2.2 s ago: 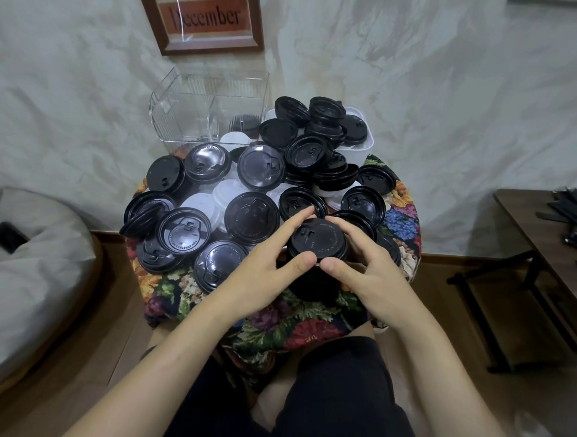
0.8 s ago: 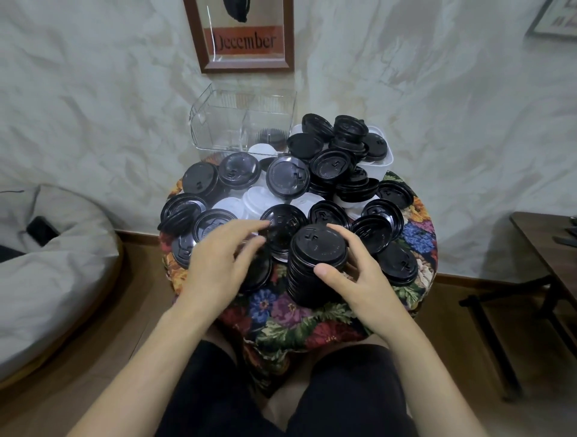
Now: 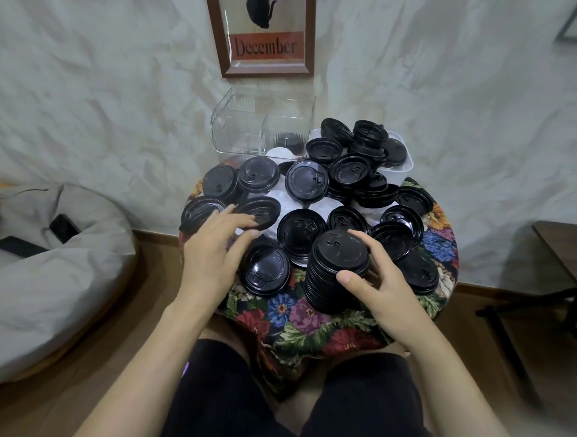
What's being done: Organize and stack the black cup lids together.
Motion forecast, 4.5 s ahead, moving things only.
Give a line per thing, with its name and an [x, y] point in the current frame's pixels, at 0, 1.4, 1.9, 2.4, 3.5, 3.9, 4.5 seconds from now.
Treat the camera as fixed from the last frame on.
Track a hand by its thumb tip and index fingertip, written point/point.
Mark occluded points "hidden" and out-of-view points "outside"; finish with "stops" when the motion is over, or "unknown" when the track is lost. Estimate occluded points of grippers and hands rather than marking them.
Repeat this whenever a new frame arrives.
black cup lid: [255, 214] [345, 245] [345, 246] stops
left hand: [252, 231]/[253, 227] [321, 235]/[330, 226] [345, 255]/[348, 227] [345, 272]/[340, 228] [336, 273]/[336, 229] [273, 234]/[276, 222] [207, 224]/[206, 214]
right hand: [337, 273]/[345, 233] [341, 279]/[361, 219] [347, 266]/[351, 228] [349, 268]/[346, 228] [339, 272]/[342, 229] stops

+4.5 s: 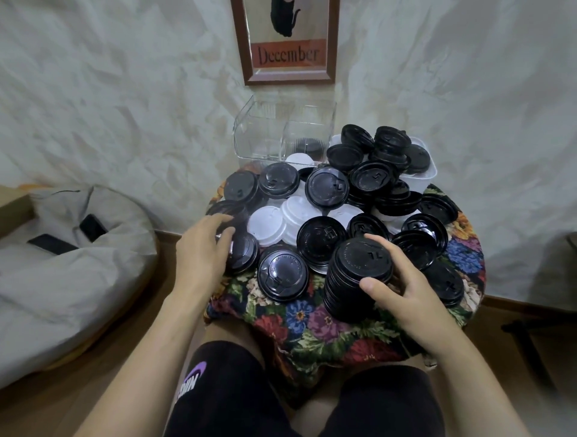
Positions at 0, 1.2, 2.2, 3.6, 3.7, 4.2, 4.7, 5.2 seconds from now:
black cup lid: [229, 222] [366, 250] [367, 257] [365, 260] [365, 260] [366, 258] stops
black cup lid: [344, 156] [344, 156] [344, 156] [344, 156] [344, 156] [344, 156] [351, 153] [370, 167]
left hand: [228, 228]/[227, 218] [353, 251]/[349, 231] [357, 264]/[354, 235] [356, 283]/[353, 236] [357, 282]/[353, 235] [343, 190]/[347, 184] [344, 160]/[345, 163] [343, 161]/[348, 171]

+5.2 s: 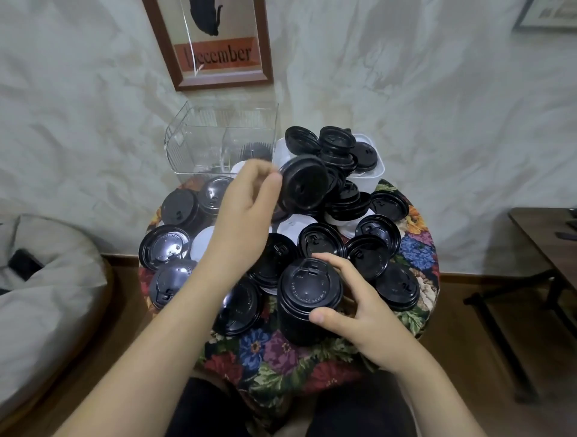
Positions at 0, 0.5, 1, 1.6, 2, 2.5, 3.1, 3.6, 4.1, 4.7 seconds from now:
black cup lid: [304, 183] [287, 265] [306, 279] [311, 284] [313, 284] [313, 286] [312, 285] [310, 288] stops
left hand: [276, 178]/[282, 188] [265, 230]/[287, 233] [303, 263]/[300, 250] [303, 268]/[299, 260] [311, 280]/[314, 251] [320, 298]/[313, 254] [326, 309]/[315, 254] [325, 316]/[314, 259] [325, 316]/[313, 259] [320, 314]/[306, 259]
right hand: [306, 315]/[311, 257] [307, 314]/[312, 258] [308, 316]/[313, 256] [311, 311]/[313, 249] [311, 304]/[313, 254] [322, 303]/[313, 254] [326, 290]/[312, 255] [321, 295]/[309, 260] [320, 304]/[312, 261] [314, 302]/[307, 258]

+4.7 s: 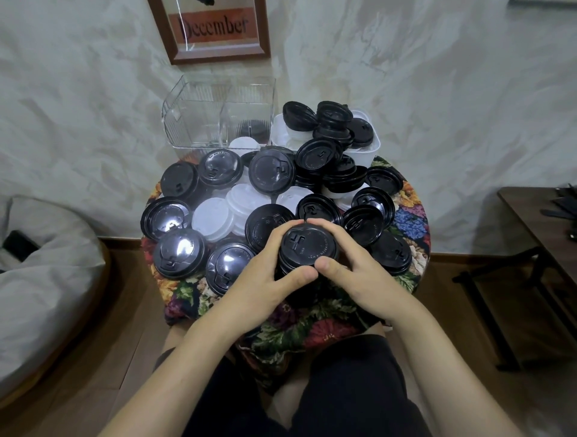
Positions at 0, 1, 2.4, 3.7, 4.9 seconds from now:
stack of black cup lids: [307, 268] [315, 254] [317, 250] [314, 260] [317, 256]
black cup lid: [308, 246] [317, 233] [318, 234] [322, 243] hidden
black cup lid: [334, 113] [334, 113] [320, 121] [305, 213] [320, 229]
left hand: [319, 269]/[306, 223] [295, 196]/[297, 186] [303, 128]/[307, 130] [287, 199]/[298, 184] [314, 227]/[315, 206]
right hand: [314, 261]/[307, 222] [315, 257]/[316, 210] [313, 261]/[318, 212] [314, 257]/[318, 209] [321, 257]/[322, 205]

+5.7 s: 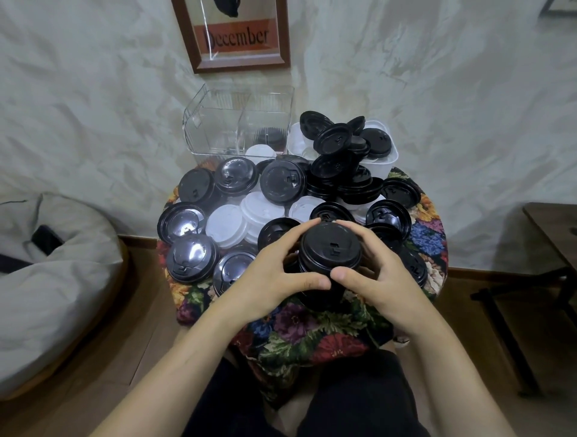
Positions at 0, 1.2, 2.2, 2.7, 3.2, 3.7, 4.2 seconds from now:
left hand: [329, 284]/[321, 221] [325, 288]/[322, 229] [327, 287]/[319, 233] [331, 280]/[318, 220] [332, 289]/[318, 221] [331, 278]/[318, 220] [324, 272]/[317, 224]

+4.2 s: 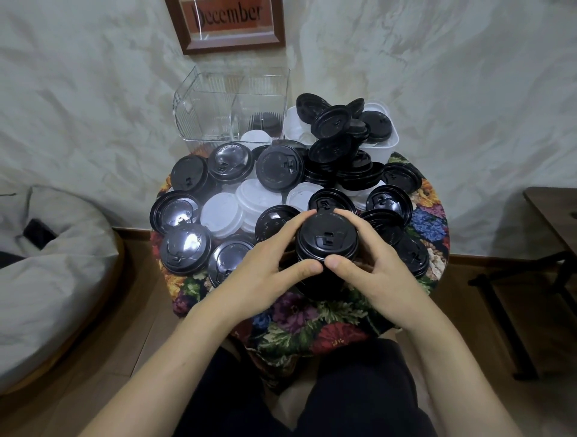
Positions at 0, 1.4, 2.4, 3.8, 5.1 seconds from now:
black cup lid: [331, 122] [321, 186] [333, 230] [331, 234] [332, 237]
left hand: [324, 260]/[316, 210] [299, 180]/[303, 182] [313, 216]/[326, 205] [333, 262]/[328, 209] [328, 253]/[328, 207]
right hand: [326, 260]/[331, 211] [326, 263]/[337, 211] [324, 268]/[342, 201] [337, 258]/[332, 212] [337, 256]/[335, 211]

